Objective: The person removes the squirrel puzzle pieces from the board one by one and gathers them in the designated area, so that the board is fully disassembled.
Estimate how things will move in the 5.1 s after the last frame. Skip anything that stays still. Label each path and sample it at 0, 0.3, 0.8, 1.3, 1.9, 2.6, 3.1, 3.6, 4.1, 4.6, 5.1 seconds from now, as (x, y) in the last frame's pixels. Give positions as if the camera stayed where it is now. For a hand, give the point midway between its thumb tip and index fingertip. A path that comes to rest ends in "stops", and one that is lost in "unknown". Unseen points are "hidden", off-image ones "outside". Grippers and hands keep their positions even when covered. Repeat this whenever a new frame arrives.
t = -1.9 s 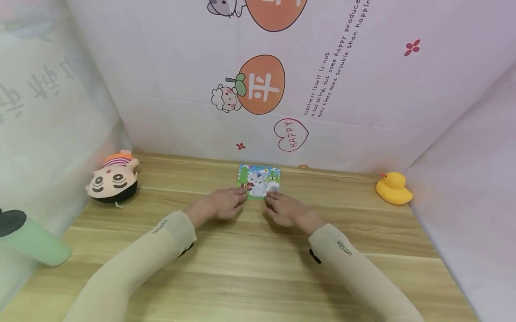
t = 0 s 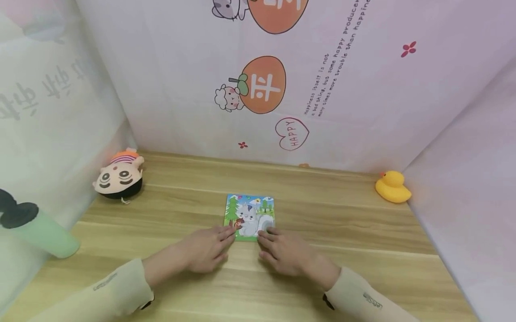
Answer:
puzzle piece with small green trees: hidden hidden hidden hidden hidden hidden hidden (266, 209) (266, 209) (265, 208) (271, 199)
right hand: (263, 245) (262, 251) (262, 246) (270, 215) (269, 215) (268, 213) (268, 212) (268, 211) (268, 211) (267, 211) (274, 201)

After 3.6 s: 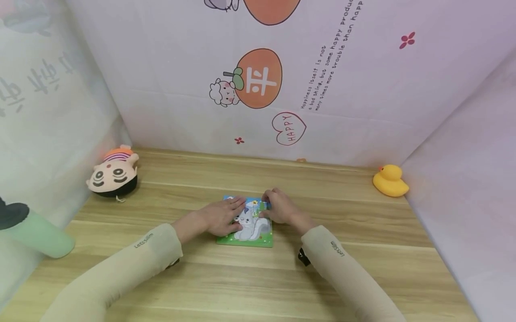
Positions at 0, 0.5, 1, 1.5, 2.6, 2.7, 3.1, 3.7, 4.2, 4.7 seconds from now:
puzzle piece with small green trees: (264, 206) (264, 206) (263, 205) (269, 195) (333, 207) (335, 210) (340, 212) stops
right hand: (265, 208) (265, 207) (264, 207) (272, 197) (340, 206) (341, 207) (346, 210) (344, 212) (336, 201) (273, 200)

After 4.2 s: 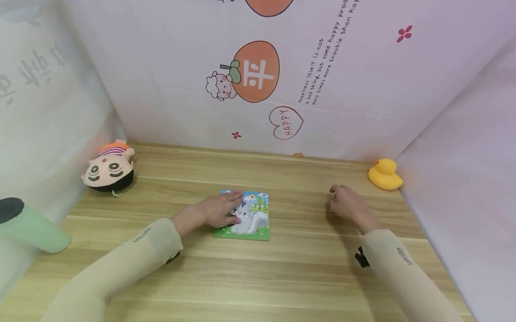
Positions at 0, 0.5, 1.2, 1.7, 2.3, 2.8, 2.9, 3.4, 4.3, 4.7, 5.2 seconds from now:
right hand: (333, 195) (271, 194) (253, 207) (253, 206) (253, 205) (253, 205) (253, 204) (253, 203) stops

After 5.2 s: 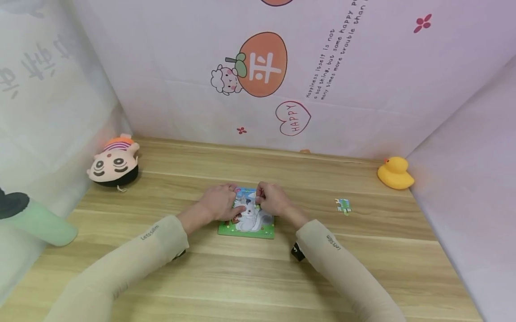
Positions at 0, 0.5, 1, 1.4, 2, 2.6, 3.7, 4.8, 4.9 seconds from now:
blue sky puzzle piece: (250, 196) (250, 196) (250, 195) (250, 194) (260, 188) (313, 197) (310, 205) stops
left hand: (246, 199) (246, 201) (243, 207) (242, 208) (243, 208) (245, 205) (246, 200) (236, 199) (235, 199)
right hand: (262, 199) (263, 199) (264, 199) (262, 195) (274, 187) (328, 196) (324, 205) (243, 204) (242, 204)

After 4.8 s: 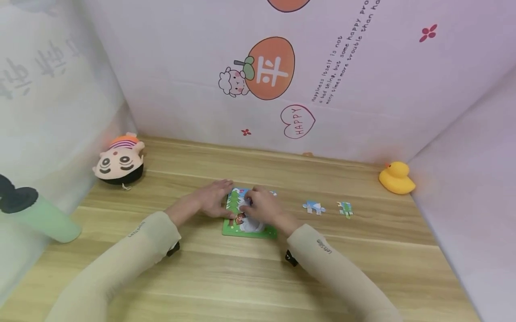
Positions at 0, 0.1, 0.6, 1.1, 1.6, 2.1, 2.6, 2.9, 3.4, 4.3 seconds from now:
puzzle piece with large pine tree: (235, 199) (235, 199) (235, 199) (235, 198) (236, 198) (234, 197) (235, 197) (235, 197) (240, 193) (285, 201)
right hand: (247, 205) (246, 205) (245, 207) (245, 206) (246, 206) (247, 202) (247, 202) (247, 202) (254, 196) (296, 204)

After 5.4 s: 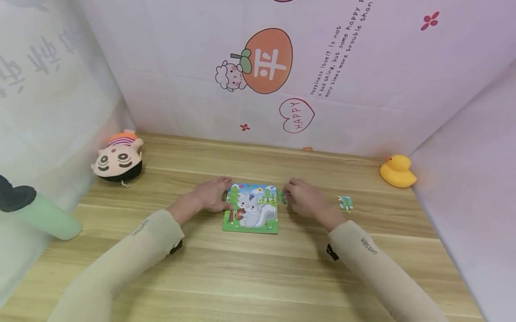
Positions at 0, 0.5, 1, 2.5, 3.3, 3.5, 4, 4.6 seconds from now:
green and white squirrel tail puzzle piece: (268, 207) (268, 207) (268, 207) (267, 207) (266, 207) (266, 206) (309, 192) (347, 223)
left hand: (238, 194) (247, 199) (254, 211) unknown
right hand: (289, 197) (269, 205) (269, 210) (269, 209) (270, 212) (271, 208) (315, 190) (356, 220)

